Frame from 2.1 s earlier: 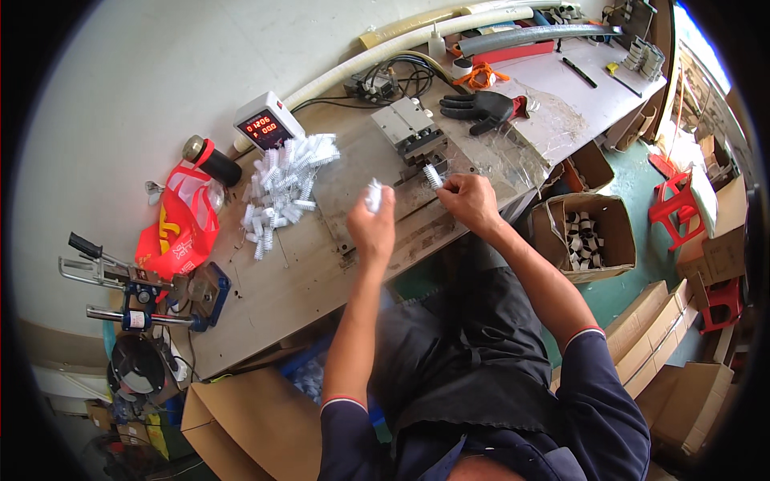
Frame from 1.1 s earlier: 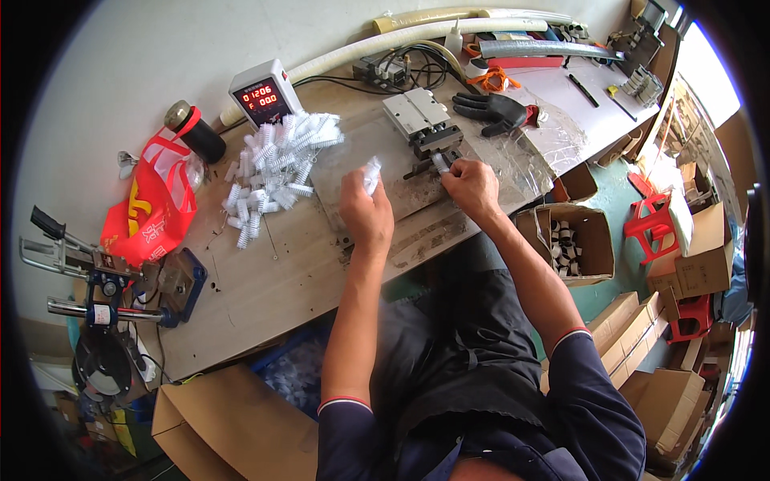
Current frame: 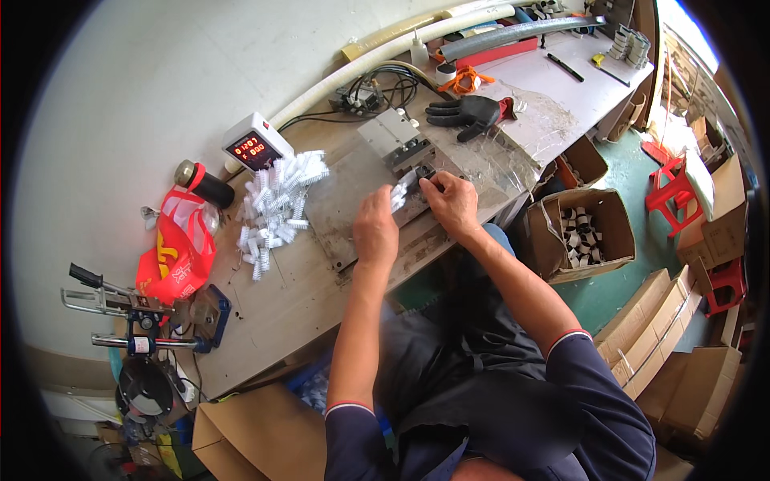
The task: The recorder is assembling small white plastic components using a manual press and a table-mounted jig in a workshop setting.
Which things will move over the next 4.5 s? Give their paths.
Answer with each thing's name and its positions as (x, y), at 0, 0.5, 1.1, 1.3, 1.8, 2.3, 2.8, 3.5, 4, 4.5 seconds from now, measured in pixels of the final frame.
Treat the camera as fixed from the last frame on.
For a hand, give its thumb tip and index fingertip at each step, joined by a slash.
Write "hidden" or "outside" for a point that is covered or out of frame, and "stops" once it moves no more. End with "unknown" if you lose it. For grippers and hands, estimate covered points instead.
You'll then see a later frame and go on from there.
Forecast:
bunch of small white brushes: (398, 196) (393, 215) (267, 258) (268, 258) (373, 272) (417, 248) (363, 208) (357, 208) (402, 193) (384, 212)
small white wire brush: (409, 179) (408, 201) hidden hidden hidden hidden hidden hidden hidden hidden
small white wire brush: hidden hidden hidden hidden (346, 223) (418, 190) (419, 182) (412, 178) (409, 183) (406, 189)
left hand: (387, 206)/(389, 188) (396, 218)/(393, 205) (277, 252)/(268, 251) (269, 262)/(261, 259) (362, 265)/(360, 256) (406, 245)/(409, 228) (357, 209)/(354, 197) (354, 209)/(349, 197) (394, 198)/(391, 187) (383, 217)/(382, 205)
right hand: (424, 184)/(431, 187) (418, 190)/(415, 192) (416, 191)/(415, 193) (416, 192)/(414, 193) (382, 225)/(386, 232) (427, 207)/(431, 210) (431, 194)/(435, 197) (422, 186)/(431, 189) (419, 189)/(429, 195) (425, 188)/(425, 182)

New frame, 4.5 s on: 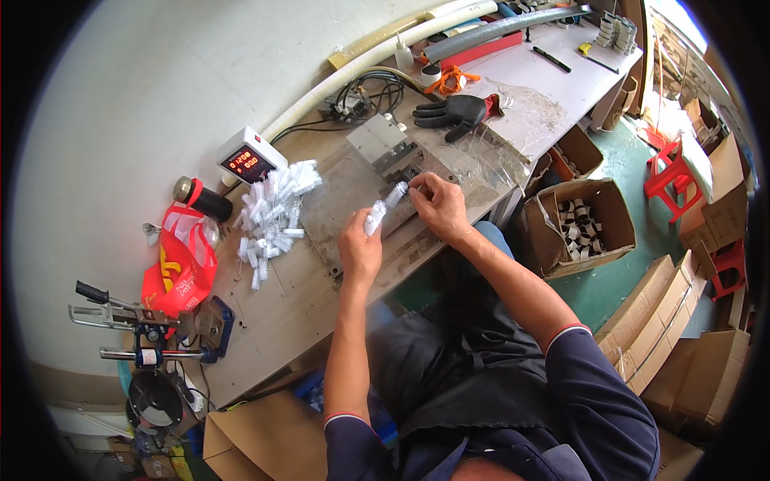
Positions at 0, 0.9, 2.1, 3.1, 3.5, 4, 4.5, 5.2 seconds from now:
bunch of small white brushes: (375, 218) (340, 232) (242, 275) (371, 258) (326, 239) (350, 218) stops
small white wire brush: hidden hidden hidden (362, 197) (352, 211) (410, 197) (409, 187) (410, 184)
left hand: (375, 223)/(373, 211) (343, 234)/(333, 227) (250, 263)/(239, 265) (366, 246)/(362, 243) (350, 227)/(345, 223) (355, 214)/(347, 214) stops
right hand: (414, 192)/(414, 185) (406, 199)/(403, 202) (390, 209)/(389, 204) (356, 216)/(362, 219) (368, 222)/(371, 222) (423, 211)/(426, 210) (418, 198)/(425, 199) (418, 193)/(425, 196)

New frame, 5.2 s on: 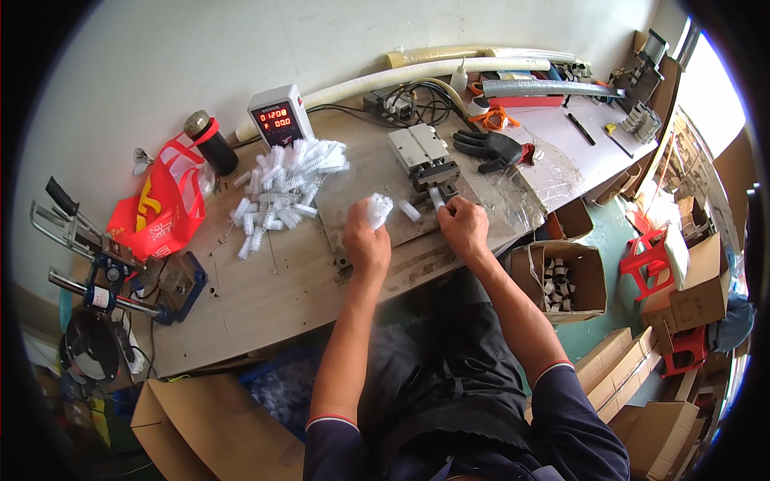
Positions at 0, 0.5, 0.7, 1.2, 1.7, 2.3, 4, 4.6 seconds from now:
bunch of small white brushes: (379, 210) (378, 212) (397, 210) (408, 219) (414, 232) (436, 224) (320, 328) (346, 341)
left hand: (376, 212)/(372, 201) (375, 216)/(375, 203) (390, 212)/(389, 201) (392, 222)/(401, 207) (395, 229)/(406, 215) (411, 232)/(419, 217) (339, 326)/(342, 323) (362, 342)/(366, 343)
right hand: (443, 210)/(447, 214) (440, 207)/(445, 212) (441, 205)/(445, 211) (446, 202)/(447, 205) (442, 205)/(438, 206) (444, 207)/(442, 210) (425, 207)/(422, 205) (427, 213)/(425, 209)

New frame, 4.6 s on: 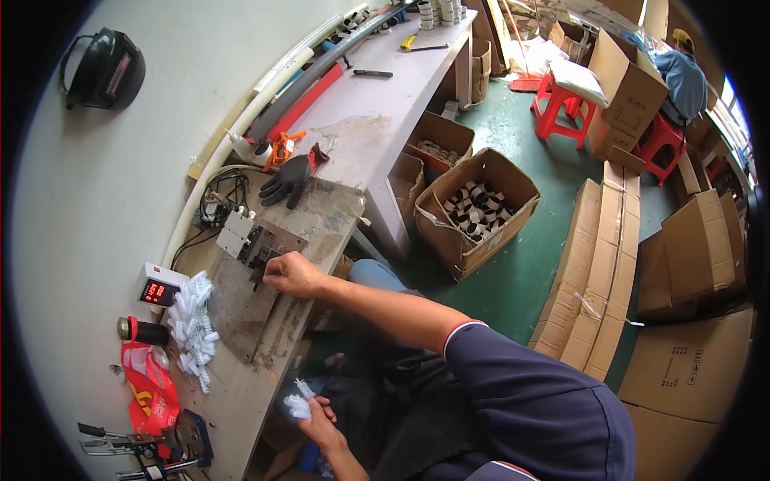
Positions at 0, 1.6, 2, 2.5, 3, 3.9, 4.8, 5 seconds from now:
bunch of small white brushes: (297, 405) hidden hidden hidden hidden (242, 379) (263, 391) (270, 373)
left hand: (309, 398)/(314, 397) (180, 364)/(176, 359) (170, 383)/(166, 381) (187, 408)/(183, 408) (194, 420)/(189, 417) (243, 393)/(238, 387) (272, 378)/(271, 373) (274, 364)/(274, 359)
right hand: (267, 282)/(268, 278) (280, 278)/(274, 272) (275, 282)/(271, 278) (274, 283)/(271, 279) (271, 280)/(267, 276) (338, 243)/(340, 252) (270, 372)/(260, 370) (282, 363)/(273, 355)

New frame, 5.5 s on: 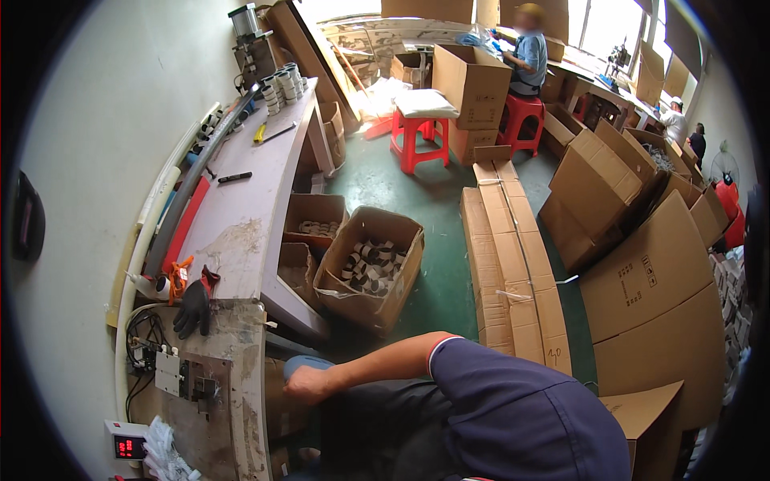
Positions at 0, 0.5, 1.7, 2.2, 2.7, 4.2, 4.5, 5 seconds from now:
bunch of small white brushes: outside outside outside outside hidden (225, 387) (255, 423) (262, 457)
left hand: outside outside outside outside outside (241, 381)/(241, 377) (268, 416)/(265, 410) (274, 445)/(270, 440)
right hand: (296, 402)/(295, 398) (295, 400)/(294, 396) (301, 397)/(299, 393) (293, 395)/(293, 391) (294, 394)/(296, 391) (323, 351)/(324, 352) (310, 400)/(309, 397) (318, 407)/(317, 403)

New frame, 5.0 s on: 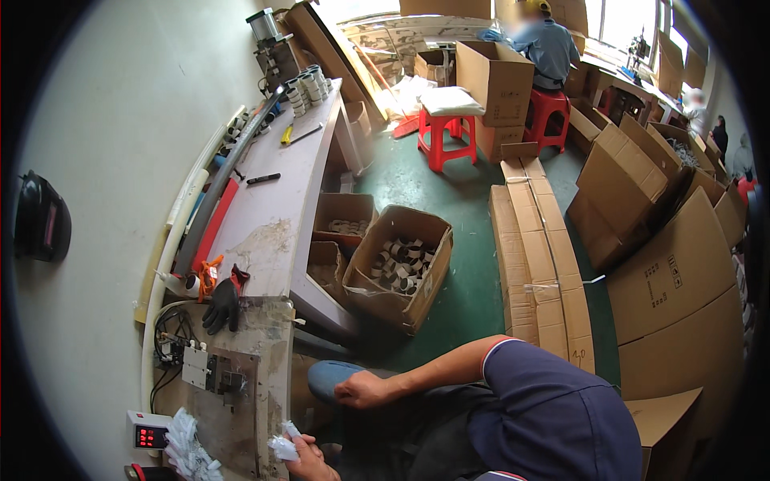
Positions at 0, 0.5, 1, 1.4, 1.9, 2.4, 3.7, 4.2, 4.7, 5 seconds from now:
bunch of small white brushes: (283, 447) (293, 445) (296, 447) (327, 438) (296, 367) (316, 394) outside outside stops
left hand: (296, 437)/(293, 431) (311, 433)/(311, 429) (308, 434)/(313, 432) (341, 428)/(342, 425) (313, 361)/(315, 359) (331, 388)/(330, 383) outside outside stops
right hand: (343, 401)/(342, 398) (343, 402)/(341, 399) (344, 401)/(342, 398) (339, 395)/(337, 391) (441, 209)/(423, 220) (355, 329)/(358, 334) outside unknown

